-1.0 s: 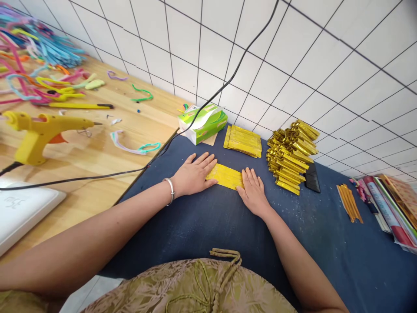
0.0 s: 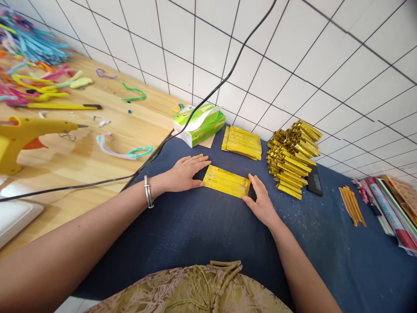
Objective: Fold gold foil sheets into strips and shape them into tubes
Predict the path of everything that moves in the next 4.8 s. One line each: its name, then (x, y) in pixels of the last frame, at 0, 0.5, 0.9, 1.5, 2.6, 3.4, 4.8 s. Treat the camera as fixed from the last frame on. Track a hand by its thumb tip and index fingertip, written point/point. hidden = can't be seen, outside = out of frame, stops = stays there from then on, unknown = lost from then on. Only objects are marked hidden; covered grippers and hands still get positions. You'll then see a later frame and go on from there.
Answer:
left hand: (205, 182)/(212, 163) (203, 182)/(212, 164) (203, 182)/(212, 165) (204, 182)/(212, 166) (209, 171)/(210, 168) (201, 193)/(205, 192) (212, 189)/(211, 187)
right hand: (245, 196)/(249, 176) (245, 196)/(251, 176) (247, 195)/(253, 176) (247, 193)/(249, 189) (255, 194)/(254, 191) (237, 210)/(233, 208) (238, 202)/(240, 202)

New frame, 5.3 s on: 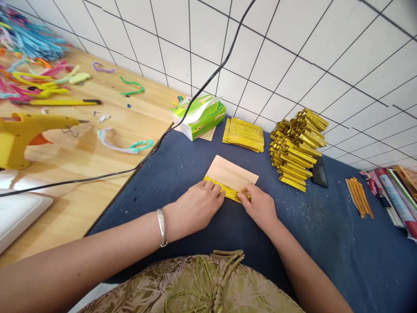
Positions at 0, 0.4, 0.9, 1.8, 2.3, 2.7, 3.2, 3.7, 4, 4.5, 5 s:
gold foil sheet: (230, 180) (229, 180) (231, 181) (233, 190) (236, 192) (232, 192) (227, 190) (226, 190) (227, 187) (227, 184) (225, 184)
left hand: (216, 205)/(221, 200) (222, 213)/(224, 198) (213, 213)/(215, 193) (218, 183)/(222, 174) (234, 170)/(241, 171) (222, 192)/(224, 193) (206, 187)/(219, 186) (198, 201)/(209, 193) (204, 200)/(210, 193) (210, 187)/(213, 187) (208, 189)/(213, 181)
right hand: (242, 195)/(245, 193) (232, 208)/(225, 197) (245, 221)/(241, 206) (241, 232)/(234, 226) (249, 179)/(242, 172) (246, 183)/(240, 175) (244, 186)/(237, 174) (258, 202)/(244, 180) (248, 201)/(242, 188) (245, 189)/(244, 189) (243, 189)/(247, 190)

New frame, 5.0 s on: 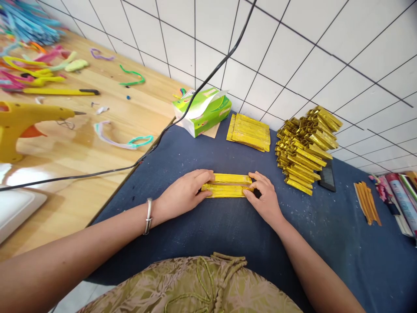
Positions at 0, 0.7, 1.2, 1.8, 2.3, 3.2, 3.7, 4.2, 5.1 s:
left hand: (210, 190)/(215, 182) (204, 192)/(216, 186) (200, 196)/(216, 190) (234, 216)/(236, 186) (230, 224)/(233, 186) (228, 222)/(235, 191) (224, 225)/(231, 185) (210, 225)/(219, 186) (224, 230)/(229, 190)
right hand: (247, 191)/(250, 192) (247, 193)/(241, 185) (248, 193)/(241, 185) (248, 194)/(240, 186) (226, 217)/(228, 191) (211, 205)/(218, 176) (217, 205)/(229, 176) (225, 207)/(233, 179) (226, 209)/(232, 181)

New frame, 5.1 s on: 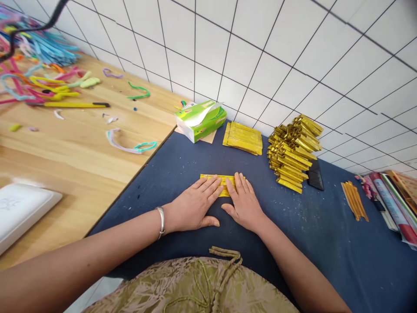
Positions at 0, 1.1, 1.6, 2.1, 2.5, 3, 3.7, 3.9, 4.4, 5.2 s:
left hand: (221, 224)/(225, 188) (213, 213)/(224, 190) (212, 200)/(222, 193) (208, 198)/(221, 194) (210, 197)/(217, 194) (208, 194)/(216, 191) (209, 196)/(215, 193) (209, 197)/(215, 193) (212, 201)/(217, 195) (226, 224)/(229, 205)

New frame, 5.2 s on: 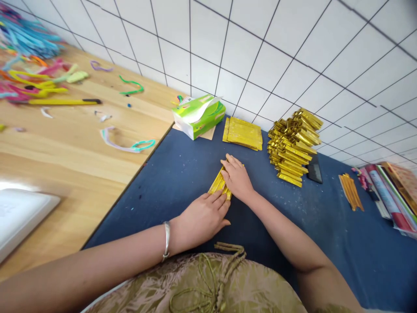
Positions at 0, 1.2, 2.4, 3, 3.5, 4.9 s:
left hand: (230, 220)/(232, 201) (223, 220)/(232, 198) (225, 187)/(223, 183) (223, 190)/(227, 174) (223, 190)/(233, 176) (222, 191)/(232, 164)
right hand: (224, 171)/(221, 162) (221, 172)/(217, 159) (225, 180)/(221, 163) unknown

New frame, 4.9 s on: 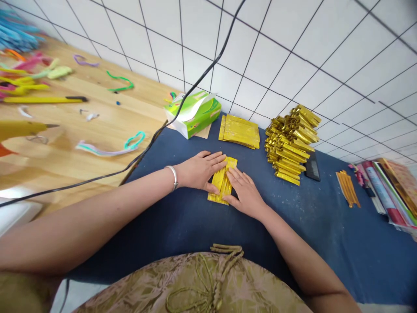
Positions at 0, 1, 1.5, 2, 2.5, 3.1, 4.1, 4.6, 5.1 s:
left hand: (218, 191)/(229, 164) (216, 202)/(229, 173) (216, 199)/(226, 178) (211, 201)/(222, 183) (206, 195)/(213, 190) (208, 202)/(215, 191) (214, 191)/(217, 189) stops

